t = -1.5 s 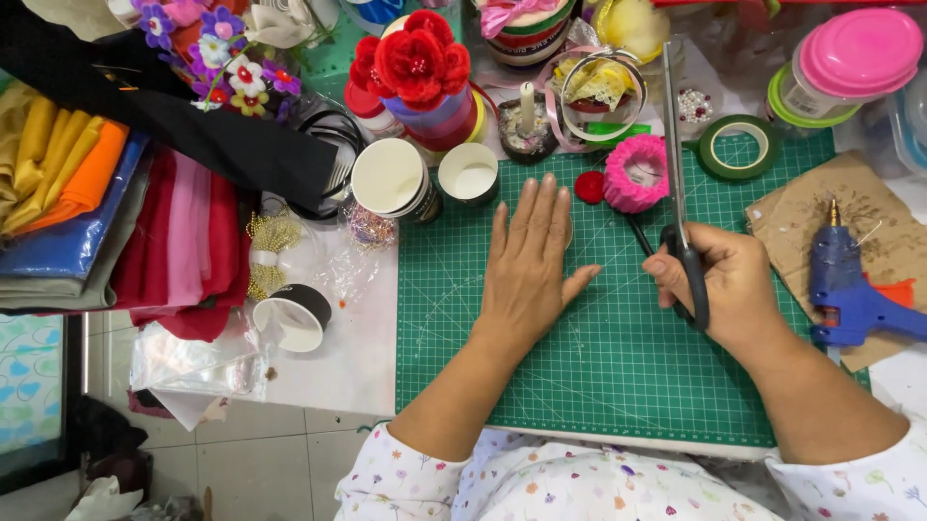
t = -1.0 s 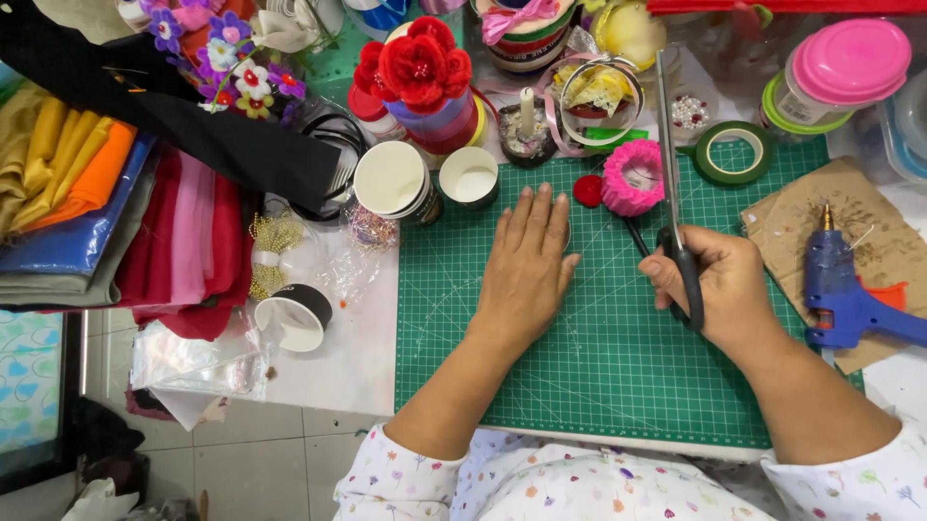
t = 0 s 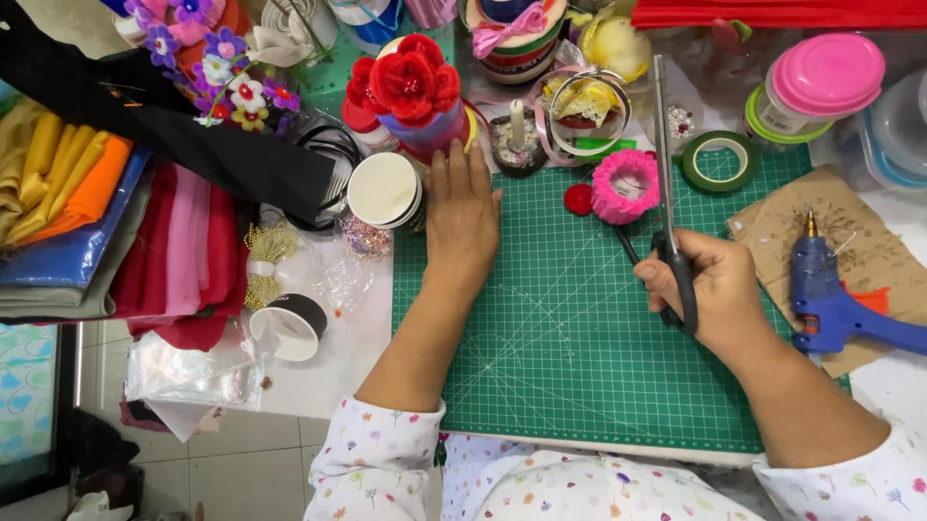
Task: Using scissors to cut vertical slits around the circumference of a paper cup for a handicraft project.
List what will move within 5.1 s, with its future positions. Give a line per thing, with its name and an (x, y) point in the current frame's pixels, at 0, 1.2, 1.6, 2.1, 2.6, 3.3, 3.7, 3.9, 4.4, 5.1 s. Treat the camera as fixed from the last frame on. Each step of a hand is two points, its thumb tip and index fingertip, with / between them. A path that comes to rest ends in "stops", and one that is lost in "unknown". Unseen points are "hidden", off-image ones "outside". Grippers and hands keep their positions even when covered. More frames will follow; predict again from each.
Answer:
black-handled scissors: (666, 224) (576, 283) (573, 288) (572, 289) (575, 290) (631, 301) (710, 200) (735, 205) (780, 174) (644, 249)
black paper coffee cup: (385, 192) (384, 185) (382, 187) (374, 189) (365, 182) (581, 296) (589, 298) (604, 312) (646, 210) (551, 151)
left hand: (497, 189)/(474, 145) (400, 210)/(404, 207) (394, 214)/(397, 210) (380, 210)/(384, 209) (375, 201)/(371, 201) (511, 247)/(532, 239) (542, 242)/(557, 244) (579, 244)/(592, 250) (583, 243)/(573, 160) (523, 188)/(492, 137)
right hand: (636, 265)/(649, 279) (595, 316)/(621, 312) (600, 321)/(618, 311) (606, 322)/(619, 310) (607, 320)/(618, 308) (619, 323)/(630, 302) (661, 270)/(667, 238) (669, 277)/(676, 240) (694, 234)/(723, 231) (628, 314)/(611, 271)

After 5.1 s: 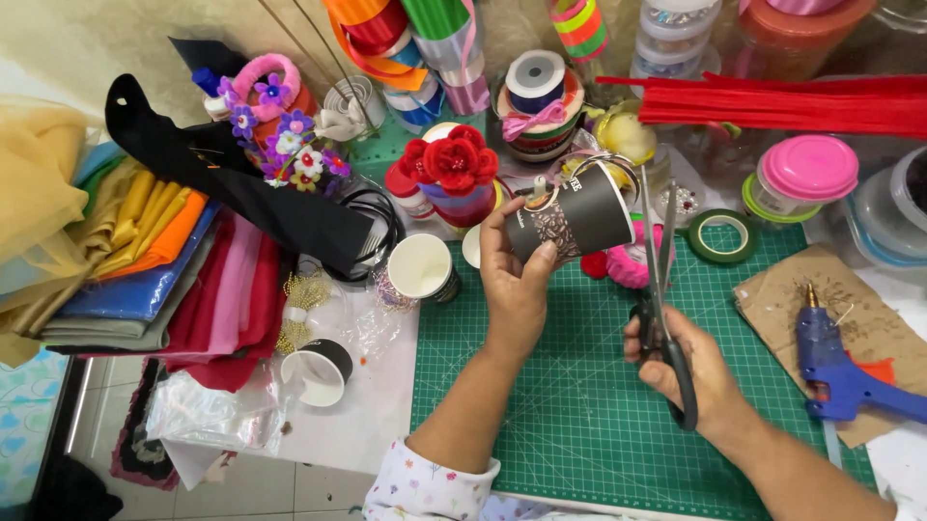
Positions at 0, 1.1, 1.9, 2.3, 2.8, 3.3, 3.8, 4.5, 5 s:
black-handled scissors: (656, 307) (630, 315) (627, 324) (626, 318) (625, 317) (621, 318) (625, 319) (619, 326) (617, 323)
black paper coffee cup: (572, 217) (544, 217) (549, 243) (548, 242) (548, 242) (546, 240) stops
left hand: (548, 247)/(521, 204) (548, 246)/(509, 208) (539, 253)/(524, 221) (539, 252)/(522, 226) (537, 252)/(520, 225) (503, 224)/(522, 223) (537, 245)/(519, 224) (505, 233)/(508, 223) (527, 245)/(513, 224)
right hand: (644, 366)/(626, 327) (626, 373)/(617, 363) (624, 374)/(638, 363) (623, 373)/(646, 376) (623, 372)/(651, 385) (617, 368)/(658, 374) (627, 371)/(648, 379) (620, 378)/(665, 383) (620, 377)/(655, 385)

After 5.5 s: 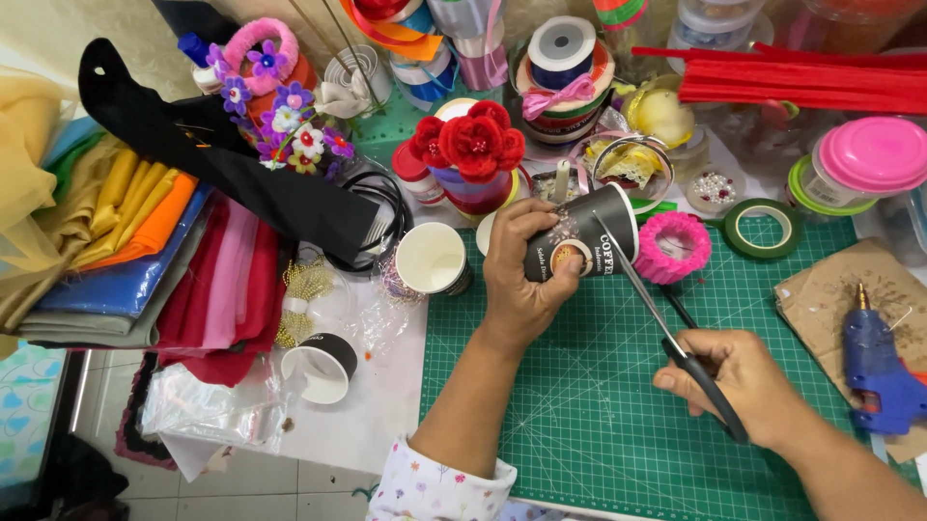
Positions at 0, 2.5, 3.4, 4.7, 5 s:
black-handled scissors: (660, 327) (687, 365) (658, 284) (653, 337) (662, 339)
black paper coffee cup: (581, 236) (588, 324) (648, 351) (563, 235) (567, 237)
left hand: (576, 256)/(553, 222) (553, 264)/(613, 249) (612, 290)/(663, 259) (549, 243)/(529, 219) (548, 242)/(533, 218)

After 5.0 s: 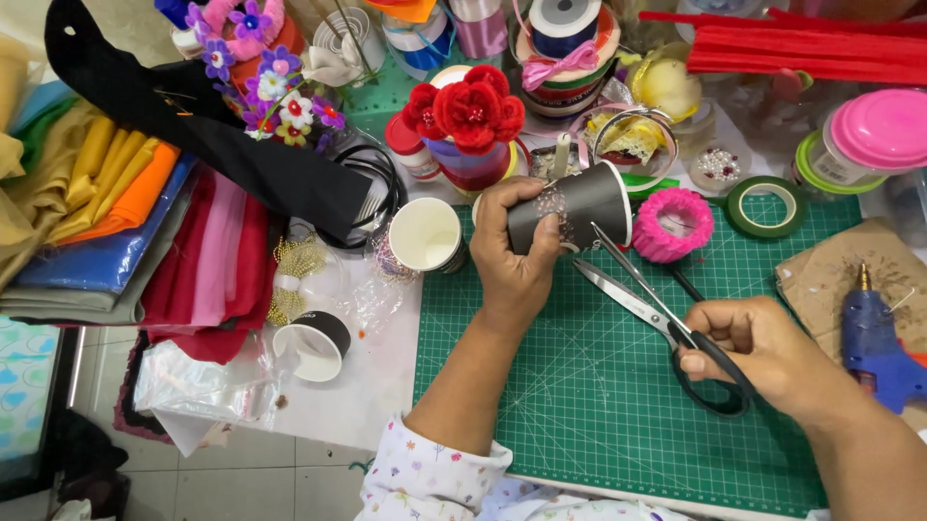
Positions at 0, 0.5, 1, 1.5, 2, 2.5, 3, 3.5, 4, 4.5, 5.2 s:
black-handled scissors: (665, 318) (662, 317) (659, 317) (657, 319) (656, 317) (656, 317) (659, 317) (658, 317) (660, 318) (656, 316) (644, 314)
black paper coffee cup: (572, 211) (602, 230) (601, 231) (597, 228) (595, 227) (597, 229) (599, 227) (603, 225) (603, 226) (600, 221) (594, 222)
left hand: (552, 216)/(537, 192) (581, 231)/(569, 206) (579, 233)/(567, 205) (574, 234)/(560, 205) (567, 217)/(567, 202) (569, 224)/(568, 206) (574, 225)/(569, 205) (579, 232)/(571, 207) (581, 235)/(570, 206) (579, 232)/(566, 202) (555, 219)/(559, 208)
right hand: (676, 359)/(695, 367) (665, 358)/(679, 361) (657, 358)/(678, 360) (657, 356)/(671, 359) (653, 357)/(681, 356) (651, 360)/(677, 362) (660, 359)/(674, 361) (657, 356)/(674, 361) (660, 357)/(678, 362) (656, 356)/(673, 357) (643, 361)/(663, 362)

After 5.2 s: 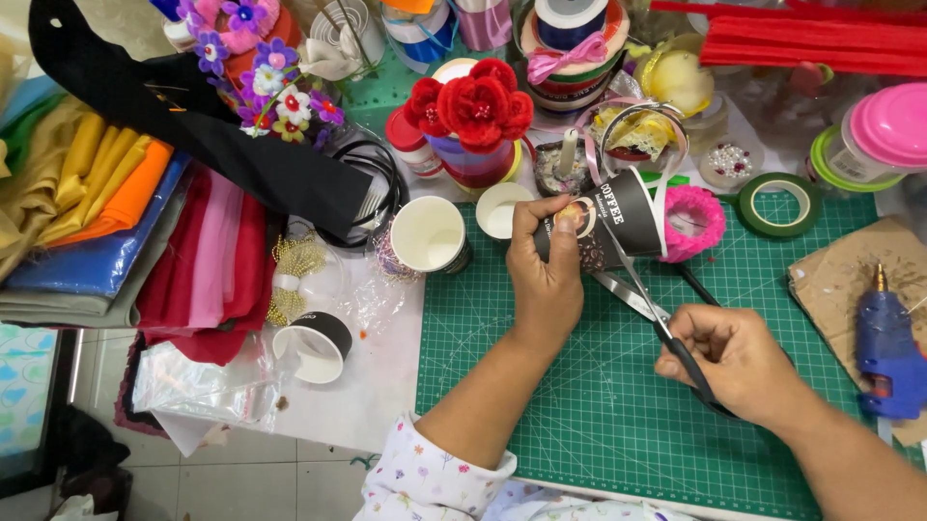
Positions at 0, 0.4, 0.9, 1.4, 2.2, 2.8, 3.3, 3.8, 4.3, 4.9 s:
left hand: (564, 220)/(568, 207) (562, 222)/(568, 206) (569, 223)/(571, 207) (583, 232)/(577, 210) (563, 219)/(566, 199) (564, 226)/(573, 212) (569, 229)/(571, 213) (569, 231)/(572, 213) (576, 235)/(576, 213) (571, 223)/(569, 206)
right hand: (652, 364)/(672, 365) (655, 366)/(672, 366) (658, 365)/(675, 368) (664, 364)/(680, 367) (668, 355)/(698, 354) (661, 360)/(694, 361) (661, 362)/(688, 363) (663, 363)/(687, 365) (665, 362)/(687, 365) (654, 355)/(675, 339)

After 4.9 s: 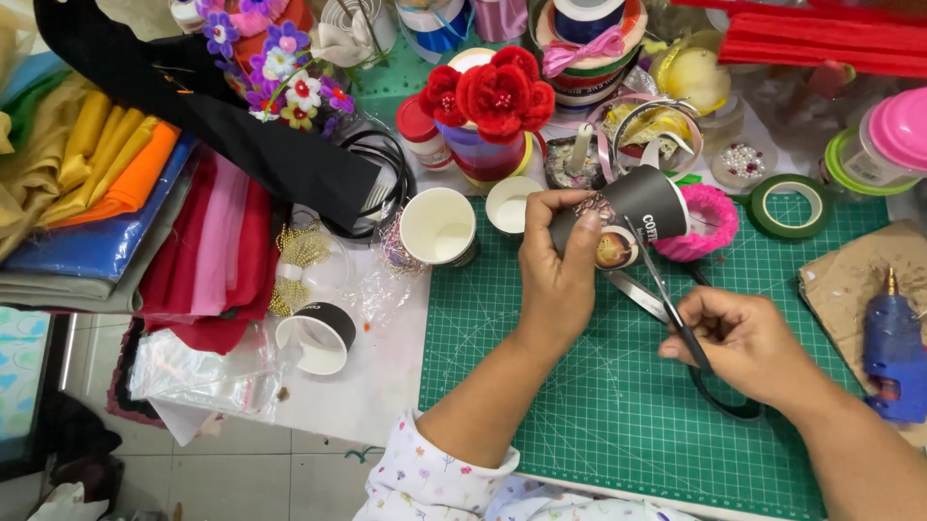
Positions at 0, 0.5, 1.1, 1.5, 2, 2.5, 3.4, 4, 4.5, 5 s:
black paper coffee cup: (623, 219) (634, 229) (635, 230) (644, 233) (647, 234) (645, 231) (637, 231) (643, 233) (645, 234) (635, 234)
left hand: (587, 217)/(584, 200) (607, 240)/(592, 214) (606, 239)/(594, 213) (619, 245)/(604, 217) (623, 248)/(606, 218) (625, 250)/(605, 216) (604, 237)/(595, 215) (614, 245)/(600, 217) (619, 247)/(603, 218) (589, 231)/(590, 218)
right hand: (660, 353)/(682, 338) (665, 369)/(702, 358) (661, 369)/(711, 364) (667, 371)/(710, 365) (668, 366)/(714, 363) (664, 362)/(715, 361) (658, 366)/(711, 362) (661, 364)/(713, 362) (661, 362)/(713, 360) (654, 365)/(710, 359)

